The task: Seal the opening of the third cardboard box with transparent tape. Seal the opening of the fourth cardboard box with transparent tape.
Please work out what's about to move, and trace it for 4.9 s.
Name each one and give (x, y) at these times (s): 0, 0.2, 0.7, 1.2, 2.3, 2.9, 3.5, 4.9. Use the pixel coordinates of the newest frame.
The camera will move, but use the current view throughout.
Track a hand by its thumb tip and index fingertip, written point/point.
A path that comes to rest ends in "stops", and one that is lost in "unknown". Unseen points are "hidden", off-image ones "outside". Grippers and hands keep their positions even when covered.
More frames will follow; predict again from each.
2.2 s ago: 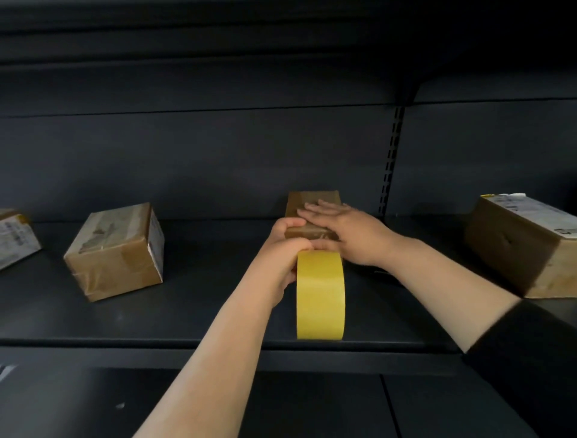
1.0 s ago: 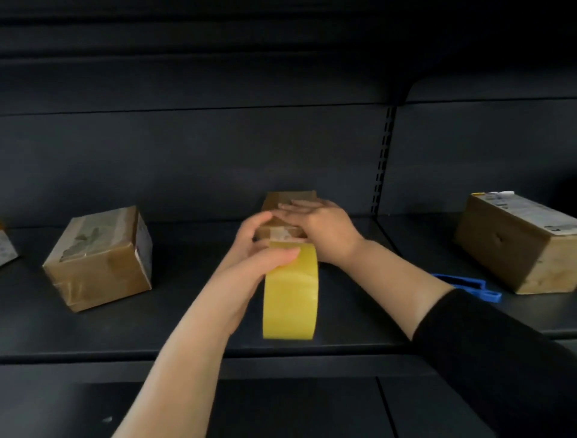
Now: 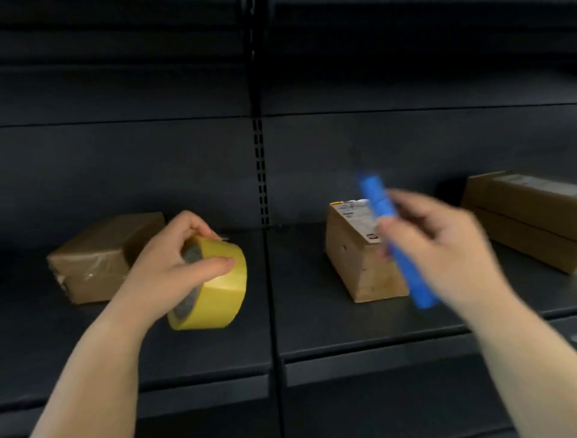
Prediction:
yellowish roll of clear tape: (209, 284) (302, 287) (302, 285) (326, 275) (326, 275) (326, 275) (293, 285) outside
blue utility knife: (397, 239) (536, 223) (504, 271) (549, 265) stops
small punctured cardboard box with label: (365, 253) (365, 253) (365, 253) (365, 253) (477, 190) (437, 257) (473, 235) (473, 235)
left hand: (232, 264)/(217, 241) (307, 267)/(280, 250) (317, 269)/(306, 245) (335, 234)/(340, 222) (399, 219)/(368, 180) (380, 227)/(352, 215) (309, 256)/(283, 253) (485, 224)/(456, 219)
right hand: (373, 222)/(364, 197) (478, 196)/(477, 191) (455, 250)/(476, 257) (415, 214)/(407, 229) (503, 216)/(468, 190) (432, 228)/(405, 235) (437, 235)/(426, 228) (413, 112)/(421, 112)

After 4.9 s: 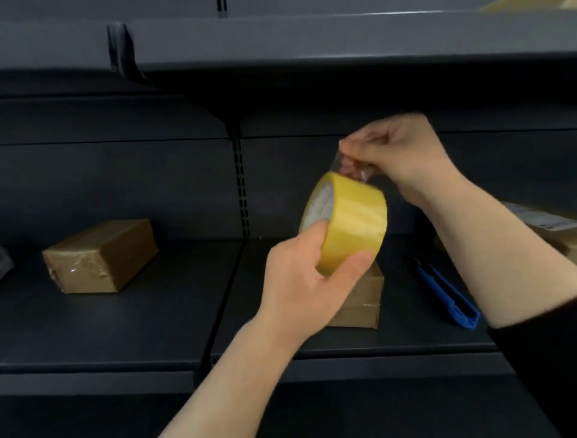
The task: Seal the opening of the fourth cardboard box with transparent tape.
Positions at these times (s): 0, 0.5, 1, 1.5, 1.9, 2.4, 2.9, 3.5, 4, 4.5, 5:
yellowish roll of clear tape: (345, 224) (358, 308) (348, 317) (346, 318) (333, 296) (328, 287) (305, 262) (294, 252) (284, 263) (239, 296) (190, 330)
small punctured cardboard box with label: (357, 298) (357, 298) (357, 298) (357, 298) (357, 298) (357, 298) (298, 229) (291, 225) (290, 232) (279, 254) (301, 294)
left hand: (369, 247)/(359, 241) (380, 282)/(381, 272) (362, 287)/(371, 282) (362, 296)/(367, 287) (350, 275)/(353, 269) (346, 269)/(348, 263) (314, 243)/(318, 242) (307, 238)/(308, 236) (303, 252)/(305, 251) (277, 272)/(282, 272) (241, 294)/(249, 309)
right hand: (336, 141)/(340, 142) (332, 202)/(333, 202) (327, 221)/(329, 220) (328, 234)/(331, 238) (320, 217)/(320, 215) (344, 209)/(314, 236) (305, 222)/(288, 232) (291, 217)/(280, 211) (304, 193)/(296, 197) (296, 308)/(280, 244) (298, 378)/(299, 279)

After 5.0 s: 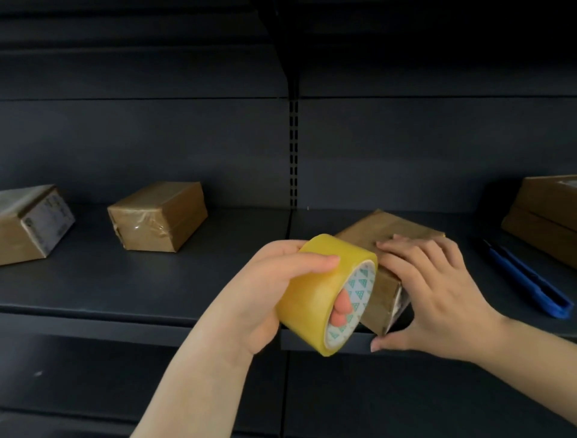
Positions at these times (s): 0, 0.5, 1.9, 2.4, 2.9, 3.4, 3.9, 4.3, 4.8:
yellowish roll of clear tape: (326, 294) (327, 225) (354, 290) (349, 315) (352, 266) (359, 244) (365, 242) (371, 277) (342, 283)
small punctured cardboard box with label: (388, 266) (382, 211) (376, 232) (385, 257) (400, 257) (390, 224) (362, 223) (359, 206) (345, 229)
left hand: (339, 261)/(353, 278) (332, 173)/(360, 210) (378, 247)/(379, 267) (387, 282)/(385, 293) (360, 229)/(383, 249) (375, 190)/(391, 213) (391, 199)/(398, 217) (407, 241)/(404, 256) (375, 242)/(369, 259)
right hand: (371, 352)/(373, 252) (369, 245)/(387, 181) (378, 180)/(378, 155) (404, 350)/(366, 245) (403, 312)/(392, 221) (387, 221)/(382, 187) (379, 182)/(362, 198) (375, 167)/(354, 191) (353, 189)/(361, 208)

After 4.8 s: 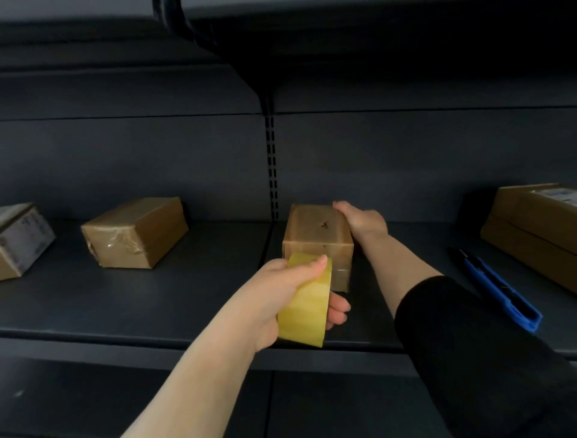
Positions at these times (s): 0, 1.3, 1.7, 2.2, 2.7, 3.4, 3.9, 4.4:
yellowish roll of clear tape: (305, 300) (317, 290) (319, 286) (320, 287) (321, 288) (316, 288) (314, 288) (304, 299)
blue utility knife: (500, 290) (500, 290) (500, 290) (458, 249) (363, 234) (425, 269) (477, 275) (477, 275)
small punctured cardboard box with label: (318, 242) (314, 220) stops
left hand: (335, 258)/(334, 274) (337, 269)/(310, 215) (319, 238)/(316, 218) (322, 239)/(315, 216) (322, 241)/(316, 217) (314, 244)/(312, 214) (316, 235)/(313, 213) (308, 252)/(298, 215)
right hand: (329, 201)/(340, 219) (294, 204)/(297, 193) (408, 169)/(413, 183) (434, 257)/(433, 238) (362, 236)/(347, 227) (408, 274)/(406, 280) (304, 231)/(296, 204) (301, 229)/(297, 210)

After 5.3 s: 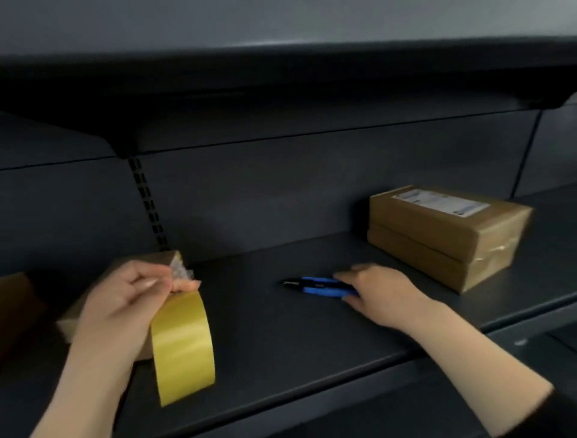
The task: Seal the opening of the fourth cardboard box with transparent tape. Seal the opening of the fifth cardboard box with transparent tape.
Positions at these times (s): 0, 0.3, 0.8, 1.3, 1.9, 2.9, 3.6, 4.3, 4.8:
yellowish roll of clear tape: (183, 347) (269, 308) (300, 281) (312, 276) (368, 272) (368, 272) (368, 272) (383, 255) outside
blue utility knife: (332, 287) (508, 210) (573, 223) (544, 232) outside stops
large brown cardboard box with label: (446, 235) (446, 235) (446, 235) (446, 235) (446, 235) (491, 199) (489, 225) stops
left hand: (169, 278)/(179, 276) (251, 255)/(262, 259) (323, 248)/(332, 250) (348, 239)/(340, 257) (440, 207)/(414, 199) (496, 219)/(465, 213) (349, 225)/(303, 222) (338, 227)/(342, 226) (533, 172)/(534, 164)
right hand: (337, 296)/(330, 269) (475, 231)/(460, 205) (564, 228)/(558, 224) (546, 245)/(550, 236) (533, 185)/(484, 201) outside (462, 248)/(435, 208) (452, 239)/(430, 199) (564, 181)/(507, 183)

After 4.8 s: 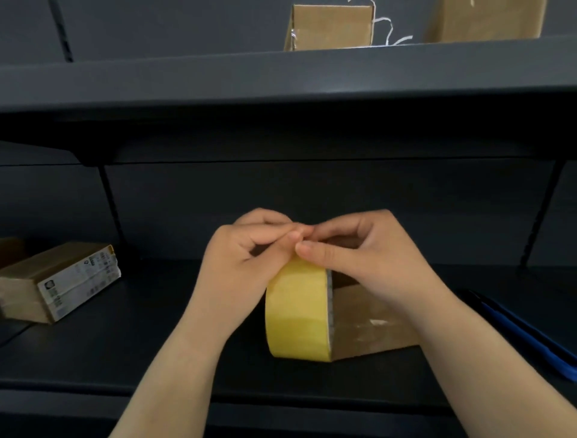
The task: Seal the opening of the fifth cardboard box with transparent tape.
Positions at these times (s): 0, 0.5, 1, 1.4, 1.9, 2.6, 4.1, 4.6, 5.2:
yellowish roll of clear tape: (299, 309) (384, 342) (434, 326) (351, 310) (325, 312) (318, 311) (309, 335) (314, 335) (309, 342)
large brown cardboard box with label: (365, 316) (365, 316) (333, 283) (317, 277) stops
left hand: (303, 234)/(321, 226) (325, 246)/(351, 224) (336, 275)/(337, 247) (388, 355)/(383, 327) (332, 278)/(349, 294) (326, 273)/(339, 288) (331, 287)/(345, 304) (328, 286)/(345, 302) (324, 294)/(340, 313)
right hand: (298, 250)/(289, 241) (365, 255)/(354, 261) (413, 259)/(397, 258) (343, 234)/(341, 243) (336, 196)/(344, 195) (330, 214)/(339, 216) (320, 192)/(317, 207) (311, 237)/(304, 228) (317, 204)/(313, 201)

